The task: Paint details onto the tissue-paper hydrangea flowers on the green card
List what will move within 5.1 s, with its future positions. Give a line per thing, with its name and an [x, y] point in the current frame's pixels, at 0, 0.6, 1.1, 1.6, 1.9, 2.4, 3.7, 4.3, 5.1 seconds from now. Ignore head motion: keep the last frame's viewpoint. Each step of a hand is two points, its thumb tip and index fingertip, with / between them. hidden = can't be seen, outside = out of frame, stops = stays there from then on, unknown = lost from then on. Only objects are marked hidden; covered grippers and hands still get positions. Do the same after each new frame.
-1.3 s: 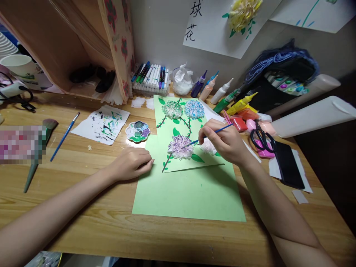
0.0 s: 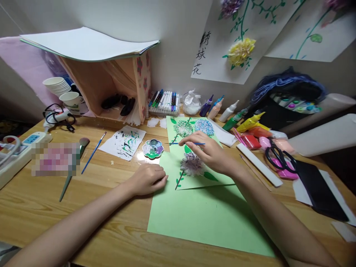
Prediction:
thin blue paintbrush: [186, 144] [245, 169] [244, 171] [242, 173] [242, 172] [242, 170] [198, 148] [173, 144] [242, 163]
left hand: [167, 177]/[159, 183] [168, 175]/[176, 171] [169, 176]/[177, 173] stops
right hand: [188, 144]/[180, 147] [252, 169]/[250, 168] [247, 171]/[243, 173] [244, 172]/[239, 173] [246, 171]/[241, 173] [248, 170]/[241, 172] [203, 148]/[192, 151] [173, 141]/[169, 148] [257, 162]/[251, 163]

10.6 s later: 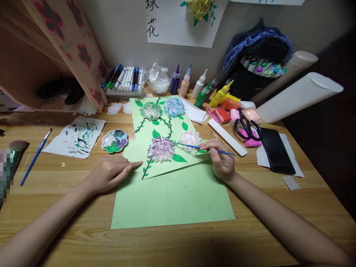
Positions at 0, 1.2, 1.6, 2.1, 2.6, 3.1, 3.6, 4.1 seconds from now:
thin blue paintbrush: [205, 149] [203, 131] [115, 128] [115, 134] [194, 122] [195, 132] stops
right hand: [211, 148]/[201, 150] [215, 124]/[196, 136] [105, 121]/[114, 135] [107, 127]/[116, 139] [196, 105]/[190, 128] [197, 121]/[194, 139] [194, 123]/[191, 139] [194, 123]/[192, 142]

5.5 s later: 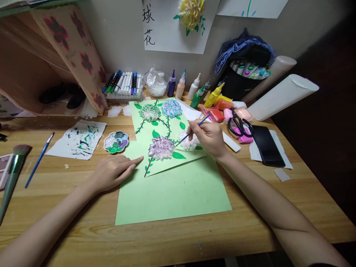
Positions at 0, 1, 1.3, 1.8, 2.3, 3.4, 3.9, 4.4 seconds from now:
thin blue paintbrush: [192, 131] [196, 129] [193, 124] [125, 137] [147, 123] [199, 140] [195, 140] [197, 137]
right hand: [190, 123]/[190, 141] [196, 120]/[192, 137] [197, 117]/[185, 127] [119, 133]/[124, 143] [146, 118]/[141, 129] [199, 134]/[191, 146] [196, 134]/[189, 146] [197, 131]/[189, 143]

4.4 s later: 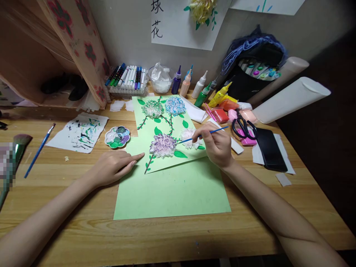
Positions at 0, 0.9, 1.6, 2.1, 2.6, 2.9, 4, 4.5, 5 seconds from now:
thin blue paintbrush: [201, 136] [139, 137] [169, 127] [211, 152] [210, 152] [210, 153] [206, 151] stops
right hand: [202, 130]/[192, 142] [136, 139]/[131, 143] [167, 125]/[158, 131] [214, 149]/[206, 155] [213, 150]/[206, 156] [213, 151]/[205, 157] [208, 148]/[199, 152] stops

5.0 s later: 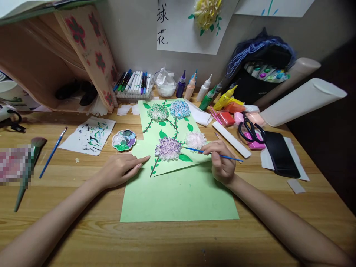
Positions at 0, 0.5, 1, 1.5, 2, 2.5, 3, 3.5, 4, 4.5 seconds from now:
thin blue paintbrush: [211, 154] [206, 150] [197, 144] [190, 142] [154, 132] [131, 137] [133, 135] [190, 128] [184, 130] [187, 128]
right hand: [212, 153]/[204, 155] [209, 150]/[201, 152] [195, 141]/[188, 146] [188, 140]/[182, 146] [154, 129]/[149, 138] [126, 136]/[130, 144] [129, 134]/[131, 142] [191, 120]/[183, 134] [181, 126]/[177, 137] [186, 123]/[179, 133]

